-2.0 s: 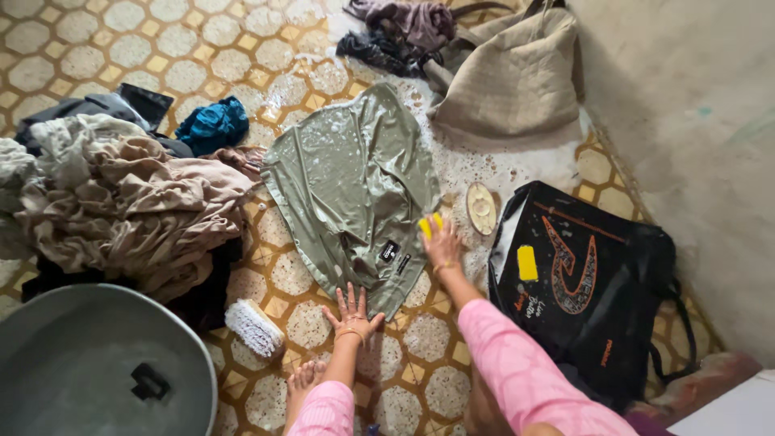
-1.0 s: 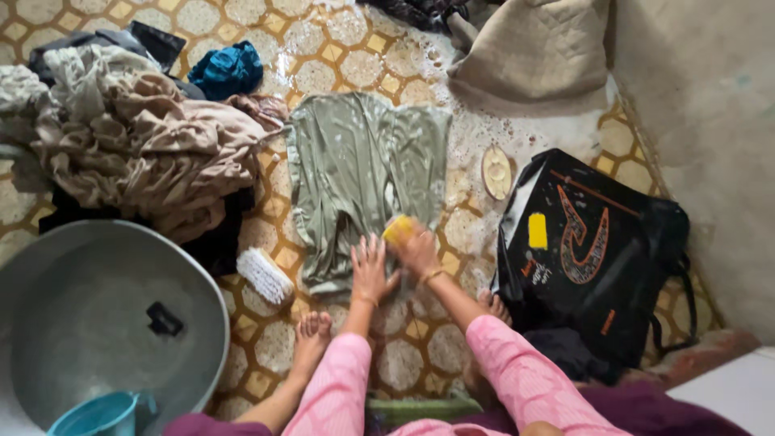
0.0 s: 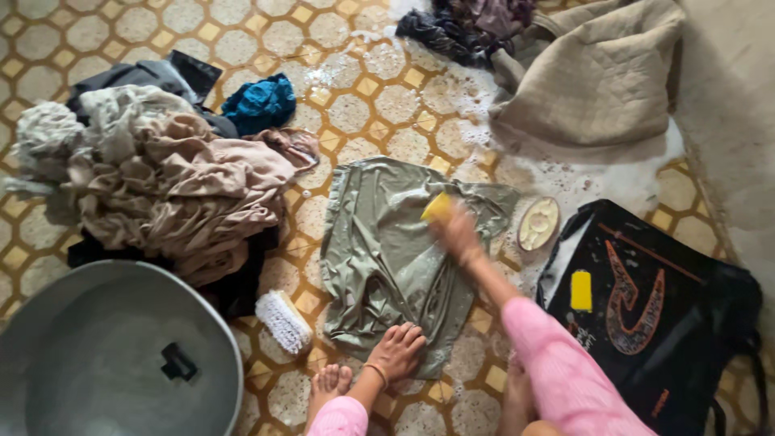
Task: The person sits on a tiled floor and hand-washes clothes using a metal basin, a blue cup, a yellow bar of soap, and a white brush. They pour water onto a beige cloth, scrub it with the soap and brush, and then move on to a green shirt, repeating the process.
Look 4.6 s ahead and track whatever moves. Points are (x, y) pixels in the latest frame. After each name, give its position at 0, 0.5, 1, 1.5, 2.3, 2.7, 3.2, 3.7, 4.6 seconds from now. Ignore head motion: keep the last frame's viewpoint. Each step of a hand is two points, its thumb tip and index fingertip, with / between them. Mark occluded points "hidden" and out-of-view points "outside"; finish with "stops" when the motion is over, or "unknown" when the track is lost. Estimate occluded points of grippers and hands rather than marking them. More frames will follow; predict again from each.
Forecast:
green shirt: (400, 260) (406, 261) (413, 242) (425, 242) (418, 280) (424, 279) (426, 274) (421, 276) (436, 275)
large yellow soap bar: (437, 208) (411, 217) (389, 255) (455, 220) (416, 201) (396, 200) (397, 196) (430, 179) (594, 317)
left hand: (416, 358)/(421, 338) (418, 358)/(422, 336) (417, 333)/(411, 317) (407, 262)/(402, 259) (415, 357)/(431, 333) (418, 358)/(434, 333) (420, 354)/(436, 332) (417, 350)/(435, 327) (416, 318)/(409, 283)
right hand: (431, 222)/(434, 215) (407, 229)/(411, 208) (379, 267)/(379, 245) (450, 208)/(453, 194) (405, 218)/(410, 202) (392, 214)/(393, 190) (388, 211)/(393, 189) (424, 194)/(427, 175) (593, 312)/(617, 308)

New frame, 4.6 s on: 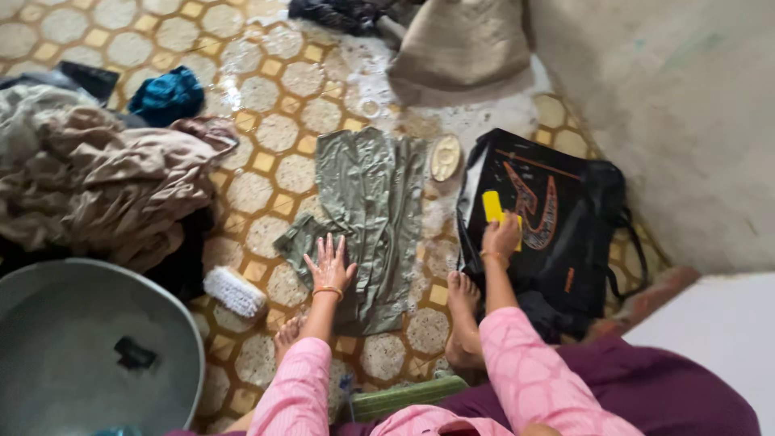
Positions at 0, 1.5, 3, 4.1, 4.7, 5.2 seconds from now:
green shirt: (363, 224) (355, 230) (327, 190) (327, 185) (329, 186) (315, 150)
left hand: (355, 266)/(340, 236) (347, 201)/(340, 177) (335, 285)/(331, 260) (323, 234)/(315, 239) (304, 215)/(327, 220) (253, 110)/(257, 123)
right hand: (491, 211)/(508, 201) (346, 192)/(352, 178) (392, 242)/(396, 228) (367, 228)/(374, 232) (363, 216)/(354, 233) (358, 84)/(355, 95)

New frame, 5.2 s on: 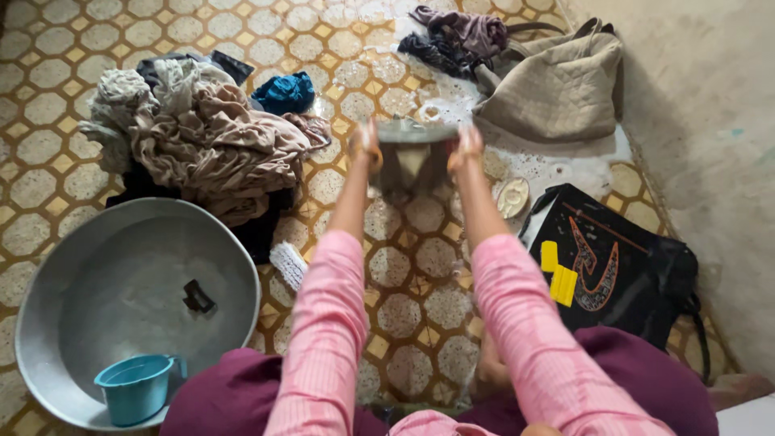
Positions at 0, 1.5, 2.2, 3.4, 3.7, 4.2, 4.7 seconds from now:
green shirt: (412, 155) (392, 177) (393, 177) (395, 178) (389, 173) (398, 175) (397, 183)
oval cream scrub brush: (512, 197) (512, 197) (512, 197) (489, 193) (392, 251) (419, 239) (451, 224)
left hand: (375, 110)/(371, 121) (393, 263)/(369, 233) (394, 266)/(370, 238) (397, 265)/(373, 236) (379, 266)/(372, 234) (385, 265)/(371, 239) (386, 266)/(372, 241)
right hand: (468, 108)/(461, 117) (433, 224)/(446, 204) (401, 262)/(405, 232) (477, 200)/(480, 182) (389, 273)/(391, 236) (415, 254)/(423, 229) (428, 238)/(437, 224)

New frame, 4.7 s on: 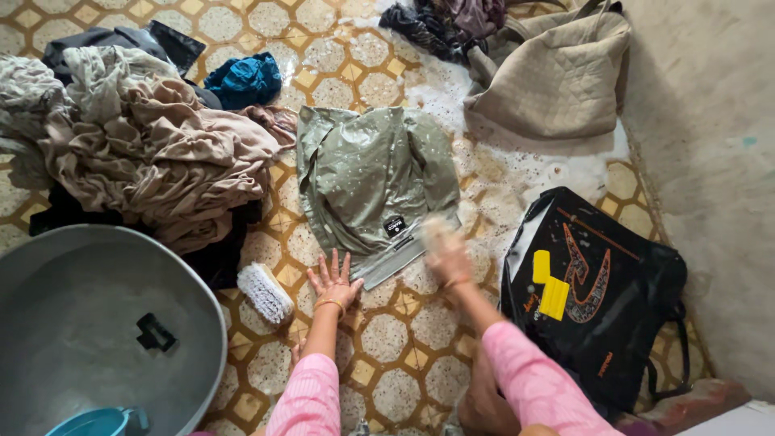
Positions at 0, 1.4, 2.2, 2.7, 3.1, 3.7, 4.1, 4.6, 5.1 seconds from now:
oval cream scrub brush: (437, 236) (465, 218) (387, 265) (423, 233) (381, 277) (422, 234) (374, 271) (379, 266) (398, 247)
left hand: (365, 281)/(348, 252) (373, 307)/(349, 249) (372, 301)/(350, 242) (373, 306)/(348, 245) (376, 301)/(351, 244) (373, 306)/(348, 246) stops
right hand: (413, 257)/(423, 239) (444, 219)/(450, 231) (392, 282)/(396, 260) (418, 252)/(422, 235) (393, 280)/(388, 257) (416, 249)/(420, 228) (385, 290)/(383, 261) (390, 274)/(392, 250) (401, 266)/(404, 245)

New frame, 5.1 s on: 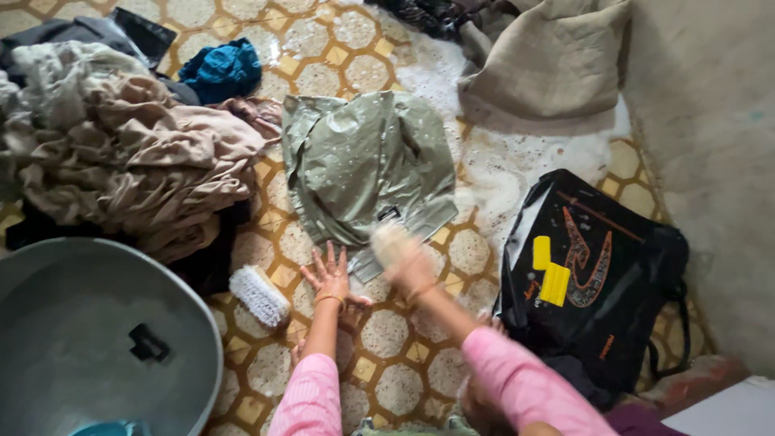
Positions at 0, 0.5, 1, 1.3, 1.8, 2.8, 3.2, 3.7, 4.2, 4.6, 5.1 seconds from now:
green shirt: (367, 174) (368, 172) (350, 172) (371, 207) (351, 240) (352, 236) (379, 243) (355, 245) (356, 240) (351, 230) (354, 233)
oval cream scrub brush: (391, 245) (504, 179) (503, 187) stops
left hand: (368, 306)/(341, 245) (372, 304)/(343, 242) (358, 256)/(354, 250) (343, 294)/(337, 293) (418, 304)/(417, 303) (397, 311)/(394, 297) (405, 332)/(406, 318) (379, 322)/(369, 310) (409, 328)/(405, 316) (376, 316)/(378, 310) (385, 314)/(387, 307)
right hand: (395, 263)/(397, 241) (484, 192)/(502, 169) (423, 215)/(421, 215) (413, 269)/(412, 269) (430, 266)/(428, 285) (450, 217)/(415, 218) (501, 197)/(485, 194) (412, 163)/(408, 152) (450, 201)/(447, 206) (415, 262)/(419, 256) (422, 256)/(422, 250)

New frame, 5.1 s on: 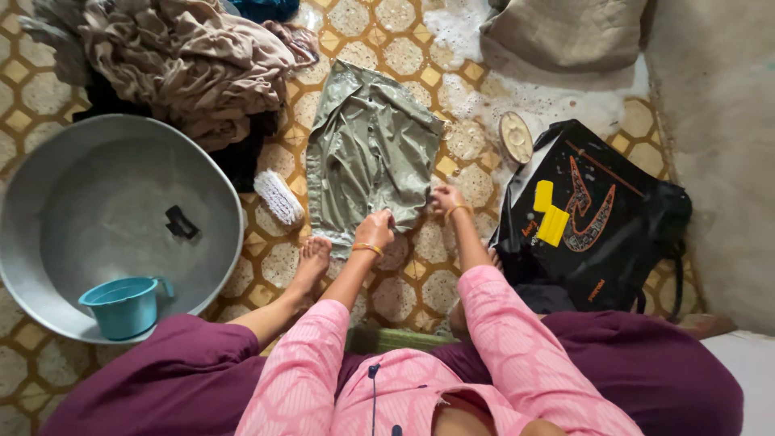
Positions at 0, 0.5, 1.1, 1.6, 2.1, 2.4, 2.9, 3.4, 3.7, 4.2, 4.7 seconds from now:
green shirt: (371, 151) (367, 139) (384, 165) (389, 166) (401, 166) (394, 161) (394, 156) (394, 155) (397, 154) (403, 153) (413, 157)
left hand: (388, 227)/(391, 222) (374, 201)/(377, 199) (410, 254)/(412, 245) (389, 204)/(370, 173) (390, 212)/(369, 176) (392, 212)/(370, 176) (380, 203)/(366, 178) (323, 209)/(326, 212) (319, 204)/(324, 209) (377, 196)/(361, 191) (360, 172)/(362, 169)
right hand: (429, 186)/(430, 182) (402, 194)/(408, 184) (464, 194)/(476, 195) (447, 134)/(455, 125) (485, 79)/(486, 83) (414, 152)/(427, 131) (422, 158)/(431, 141) (403, 187)/(404, 182) (396, 198)/(396, 192) (396, 194)/(396, 193) (408, 189)/(409, 191)

